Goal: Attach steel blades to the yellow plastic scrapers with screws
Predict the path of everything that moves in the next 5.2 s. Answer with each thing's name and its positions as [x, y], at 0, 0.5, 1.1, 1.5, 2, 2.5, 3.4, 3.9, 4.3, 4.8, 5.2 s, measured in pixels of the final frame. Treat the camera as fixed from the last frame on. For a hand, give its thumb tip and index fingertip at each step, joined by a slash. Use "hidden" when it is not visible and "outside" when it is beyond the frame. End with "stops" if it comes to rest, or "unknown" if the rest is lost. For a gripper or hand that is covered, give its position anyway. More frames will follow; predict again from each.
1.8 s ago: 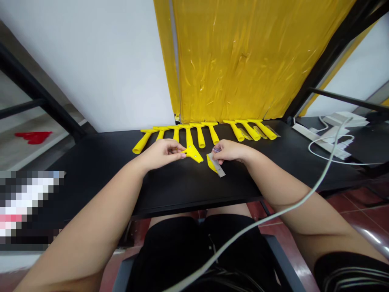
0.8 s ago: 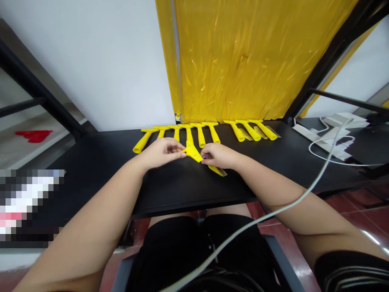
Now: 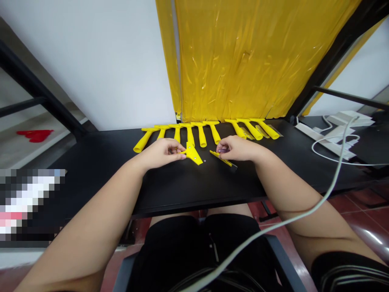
yellow plastic scraper: [191, 153] [191, 153] [190, 153] [196, 157] [201, 160] [202, 161] [195, 154] [194, 147] [194, 146] [194, 144] [191, 143]
left hand: [187, 158]/[185, 154] [187, 158]/[185, 153] [186, 158]/[184, 153] [192, 163]/[191, 158] [198, 164]/[197, 159] [198, 165]/[197, 160] [191, 159]/[190, 154] [193, 154]/[191, 148] [194, 152]/[191, 148] [195, 150]/[192, 147] [190, 149]/[186, 145]
right hand: [223, 158]/[219, 155] [217, 159]/[215, 157] [208, 160]/[207, 161] [206, 153]/[204, 150] [200, 154]/[198, 152] [202, 154]/[199, 155] [217, 161]/[212, 158] [204, 158]/[201, 152] [204, 157]/[202, 150] [202, 152]/[202, 149] [209, 151]/[208, 150]

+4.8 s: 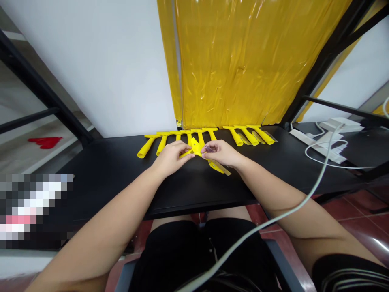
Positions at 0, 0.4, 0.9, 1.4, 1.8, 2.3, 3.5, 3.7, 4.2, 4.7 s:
yellow plastic scraper: [194, 149] [191, 149] [187, 147] [187, 149] [187, 149] [186, 148] [186, 151] [187, 151] [173, 152] [189, 153]
steel blade: [224, 169] [224, 169] [223, 168] [225, 171] [221, 167] [215, 163] hidden hidden hidden [232, 140]
yellow clamp plate: [216, 166] [216, 166] [214, 164] [217, 169] [214, 165] [212, 164] [224, 140] [225, 138] [226, 138] [228, 139]
left hand: [195, 155]/[192, 152] [190, 154]/[187, 151] [186, 153]/[182, 149] [185, 155]/[182, 151] [185, 155]/[182, 151] [185, 154]/[181, 151] [185, 157]/[182, 153] [185, 157]/[182, 153] [182, 145]/[181, 149] [192, 143]/[187, 145]
right hand: [201, 157]/[202, 154] [208, 156]/[208, 155] [217, 165]/[216, 167] [208, 161]/[207, 163] [215, 159]/[213, 161] [221, 175]/[219, 177] [226, 149]/[226, 148] [226, 147]/[226, 145] [216, 138]/[215, 139] [190, 163]/[189, 152]

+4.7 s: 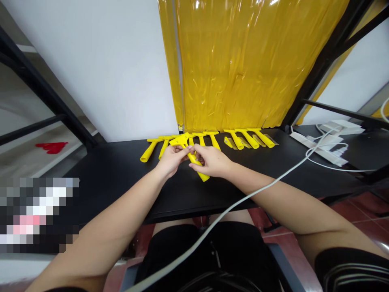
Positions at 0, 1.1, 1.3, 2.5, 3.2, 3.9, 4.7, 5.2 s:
yellow plastic scraper: [191, 157] [222, 136] [221, 136] hidden hidden hidden [221, 138] [221, 138]
yellow plastic scraper: [214, 140] [214, 140] [214, 140] [214, 137] [176, 155] [201, 171] stops
small red screwdriver: hidden hidden hidden hidden [201, 136] [204, 147] stops
left hand: [194, 147]/[188, 149] [185, 150]/[184, 148] [185, 151]/[184, 148] [190, 153]/[187, 152] [189, 149]/[183, 149] [200, 180]/[195, 173] stops
right hand: [192, 167]/[191, 155] [222, 142]/[228, 140] [222, 142]/[228, 139] [215, 139]/[217, 136] [203, 140]/[198, 139] [202, 143]/[206, 138] [199, 148]/[200, 145] [204, 144]/[199, 140]

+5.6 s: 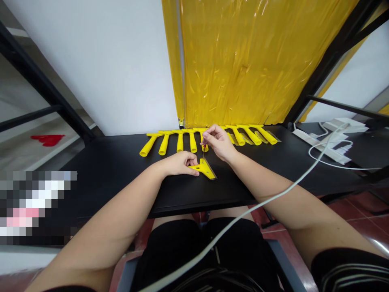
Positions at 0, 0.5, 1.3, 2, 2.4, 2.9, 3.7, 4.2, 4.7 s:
small red screwdriver: [204, 145] [205, 146] [206, 144] [206, 142] [206, 143] [207, 143] [207, 143] [206, 143] [216, 136]
right hand: [203, 135]/[207, 135] [204, 131]/[208, 135] [205, 126]/[205, 135] [204, 128]/[204, 136] [205, 128]/[205, 136] [206, 126]/[204, 134] [204, 128]/[206, 135] [206, 126]/[205, 136] [216, 119]/[213, 132]

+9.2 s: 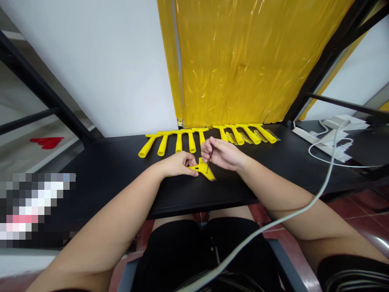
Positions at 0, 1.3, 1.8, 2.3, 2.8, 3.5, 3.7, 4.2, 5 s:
yellow plastic scraper: [202, 168] [202, 167] [201, 167] [202, 167] [197, 157] [201, 163] [200, 162] [185, 147] [190, 151]
left hand: [200, 177]/[194, 169] [199, 177]/[194, 169] [199, 177]/[194, 169] [199, 177]/[195, 169] [198, 166]/[193, 160] [200, 169]/[192, 163] [199, 169]/[193, 163] [185, 155]/[177, 152] [190, 159]/[183, 154]
right hand: [208, 138]/[211, 149] [210, 138]/[212, 150] [211, 137]/[211, 151] [210, 141]/[213, 142] [206, 148]/[204, 144] [199, 157]/[200, 154] [200, 155]/[200, 154] [203, 165]/[202, 164] [202, 155]/[203, 150]

